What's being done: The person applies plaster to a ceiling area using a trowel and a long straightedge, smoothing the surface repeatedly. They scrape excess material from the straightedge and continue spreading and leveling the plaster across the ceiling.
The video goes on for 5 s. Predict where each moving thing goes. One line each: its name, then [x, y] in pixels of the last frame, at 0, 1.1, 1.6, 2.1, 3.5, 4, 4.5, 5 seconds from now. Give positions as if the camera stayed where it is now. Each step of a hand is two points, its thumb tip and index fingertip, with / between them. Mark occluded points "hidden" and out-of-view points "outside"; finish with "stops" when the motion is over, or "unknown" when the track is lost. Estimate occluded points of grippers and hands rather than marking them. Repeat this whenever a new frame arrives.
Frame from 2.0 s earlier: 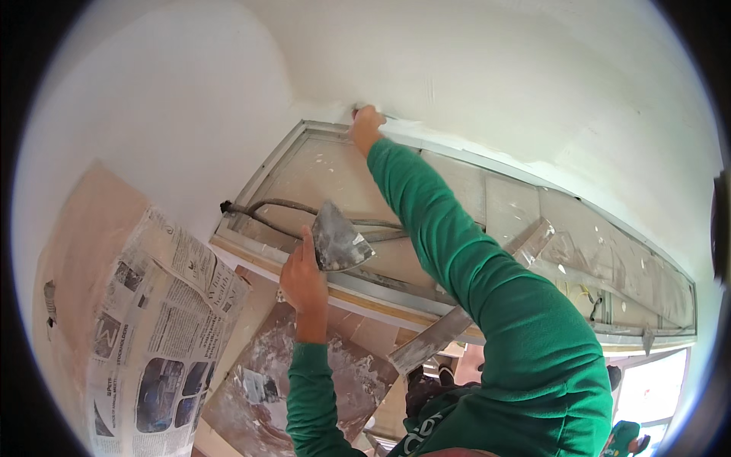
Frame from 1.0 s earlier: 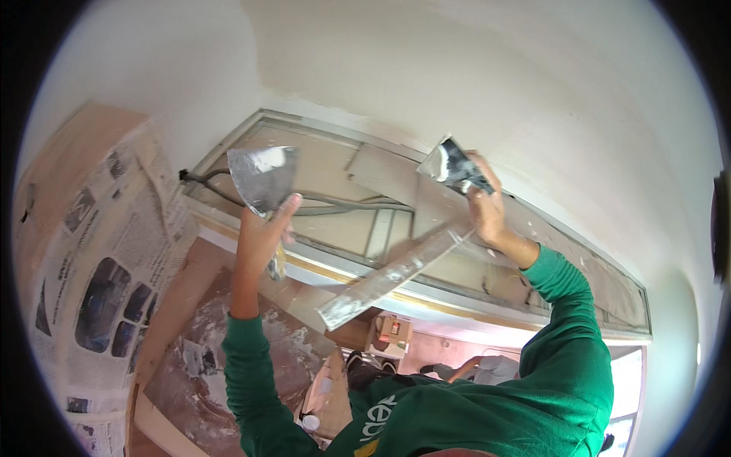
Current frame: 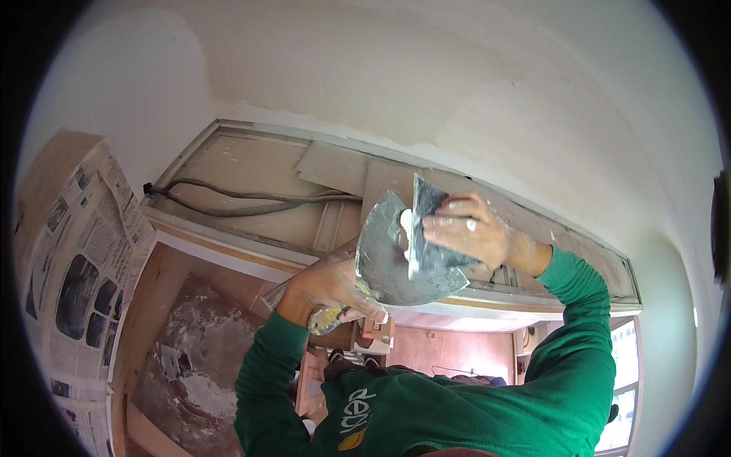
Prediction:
wide putty knife with yellow handle: [383, 268] [322, 201] [219, 208] [220, 214] [220, 212] [220, 212] [221, 213] [225, 205]
dark blue rectangular scraper blade: [436, 228] [371, 184] [280, 54] [275, 17] [276, 17] [258, 13] [301, 16] [338, 103]
left hand: [376, 322]/[388, 291] [319, 211]/[311, 160] [245, 207]/[241, 209] [240, 215]/[238, 214] [240, 212]/[241, 219] [240, 213]/[239, 216] [240, 214]/[241, 218] [238, 205]/[249, 215]
right hand: [456, 253]/[429, 235] [393, 158]/[371, 159] [302, 70]/[289, 46] [275, 33]/[259, 19] [280, 32]/[262, 19] [257, 30]/[241, 17] [300, 33]/[284, 17] [350, 110]/[341, 97]

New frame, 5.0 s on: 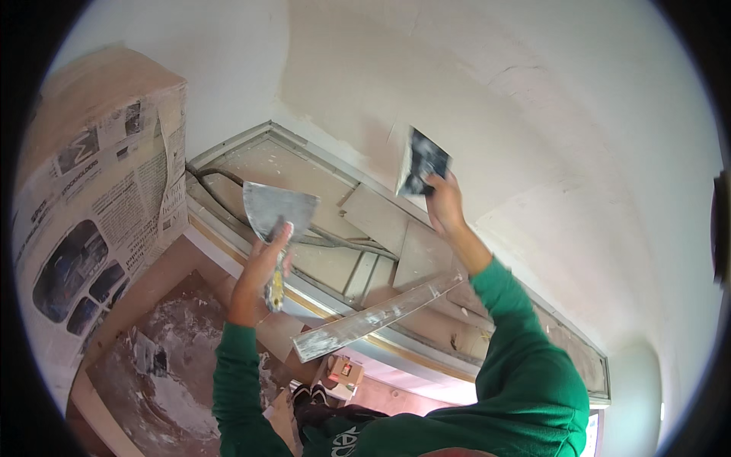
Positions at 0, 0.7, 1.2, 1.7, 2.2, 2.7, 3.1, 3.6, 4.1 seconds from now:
wide putty knife with yellow handle: [278, 222] [426, 280] [315, 225] [278, 226] [275, 230] [272, 225] [378, 300] [443, 380] [173, 390]
dark blue rectangular scraper blade: [423, 163] [431, 186] [439, 209] [339, 30] [338, 32] [394, 212] [506, 294] [500, 333] [306, 433]
left hand: [295, 228]/[298, 241] [436, 312]/[431, 300] [286, 250]/[295, 206] [250, 247]/[250, 205] [248, 250]/[247, 207] [246, 242]/[246, 203] [385, 310]/[379, 318] [433, 416]/[429, 404] [184, 399]/[182, 403]
right hand: [432, 175]/[427, 159] [469, 282]/[460, 274] [453, 198]/[434, 190] [329, 41]/[319, 22] [328, 45]/[326, 30] [405, 226]/[398, 208] [516, 307]/[512, 287] [490, 344]/[484, 332] [309, 423]/[295, 414]

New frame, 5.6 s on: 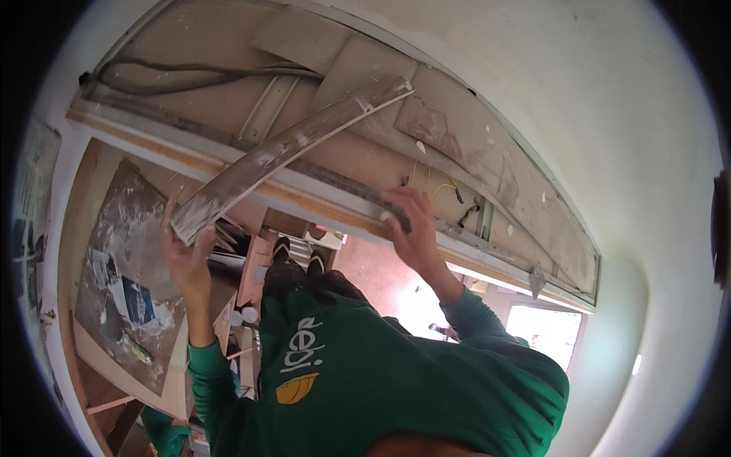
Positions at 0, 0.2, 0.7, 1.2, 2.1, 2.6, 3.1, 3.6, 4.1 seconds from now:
long plaster-stained straightedge: [288, 146] [287, 124] [252, 70] [227, 61] [254, 58] [246, 65] [239, 71] [233, 77] [226, 50]
left hand: [212, 228]/[175, 197] [179, 204]/[160, 183] [159, 108]/[151, 88] [165, 102]/[152, 89] [149, 107]/[144, 93] unknown
right hand: [390, 219]/[390, 197] [377, 236]/[374, 206] [376, 244]/[385, 202] [389, 235]/[391, 209] [397, 231]/[398, 206] [405, 214]/[413, 192] [400, 213]/[408, 196] [405, 221]/[406, 206] [434, 160]/[429, 148]

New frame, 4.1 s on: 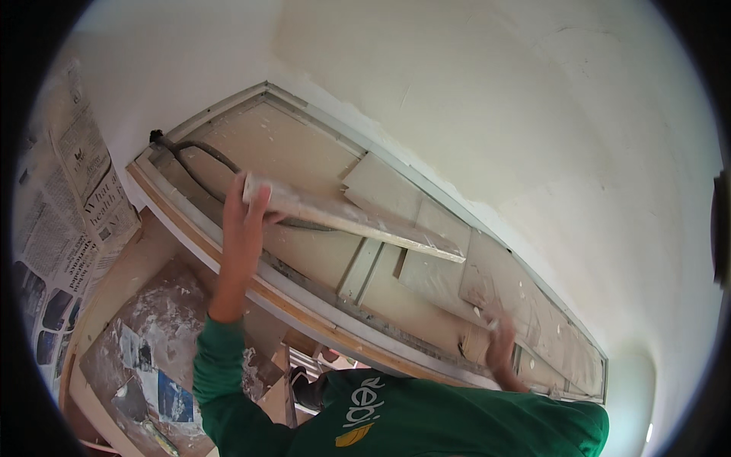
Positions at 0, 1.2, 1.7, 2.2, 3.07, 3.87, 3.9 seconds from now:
long plaster-stained straightedge: [356, 219] [345, 122] [346, 125] [343, 118] [360, 90] [470, 25] [475, 24]
left hand: [267, 183]/[264, 169] [263, 69]/[269, 76] [273, 75]/[266, 81] [277, 67]/[270, 70] [280, 41]/[276, 45] outside outside
right hand: [492, 325]/[486, 314] [418, 170]/[408, 175] [404, 159]/[391, 162] [410, 155]/[396, 157] [432, 127]/[415, 129] [513, 51]/[488, 46] [519, 50]/[495, 44]

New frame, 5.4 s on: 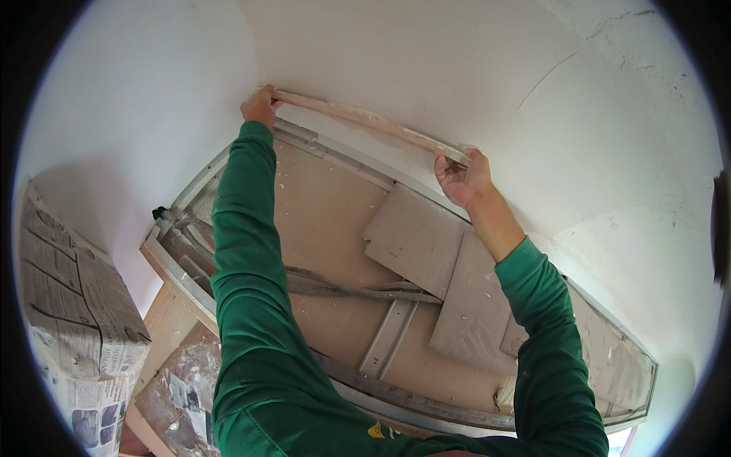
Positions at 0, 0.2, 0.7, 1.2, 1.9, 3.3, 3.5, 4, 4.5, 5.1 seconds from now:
long plaster-stained straightedge: [371, 119] [370, 104] [394, 19] [525, 12] [363, 144] [526, 4] outside [439, 231] [418, 227] [405, 235]
left hand: [271, 85]/[268, 88] [268, 69]/[266, 73] [249, 6]/outside outside [271, 103]/[267, 107] outside outside [279, 151]/[308, 154] [285, 161]/[309, 171] [280, 162]/[302, 170]
right hand: [464, 149]/[445, 153] [474, 139]/[453, 143] [524, 67]/[491, 68] [592, 64]/[547, 44] [449, 178]/[432, 178] [588, 29]/[550, 15] [629, 91]/[584, 62] [579, 299]/[564, 289] [538, 296]/[515, 290] [516, 314]/[496, 307]

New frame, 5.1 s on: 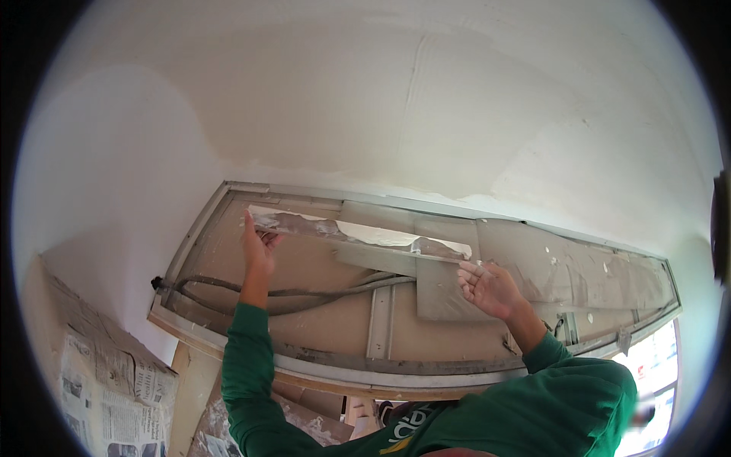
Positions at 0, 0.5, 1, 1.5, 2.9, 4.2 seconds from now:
dark blue rectangular scraper blade: hidden hidden hidden hidden outside [529, 292]
left hand: [246, 212]/[265, 215] [248, 218]/[266, 222] [249, 217]/[269, 221] [241, 212]/[259, 214] [227, 229]/[245, 239] [222, 216]/[238, 214]
right hand: [483, 263]/[463, 265] [488, 266]/[471, 265] [486, 271]/[470, 271] [466, 277]/[447, 280] outside [538, 279]/[525, 276]

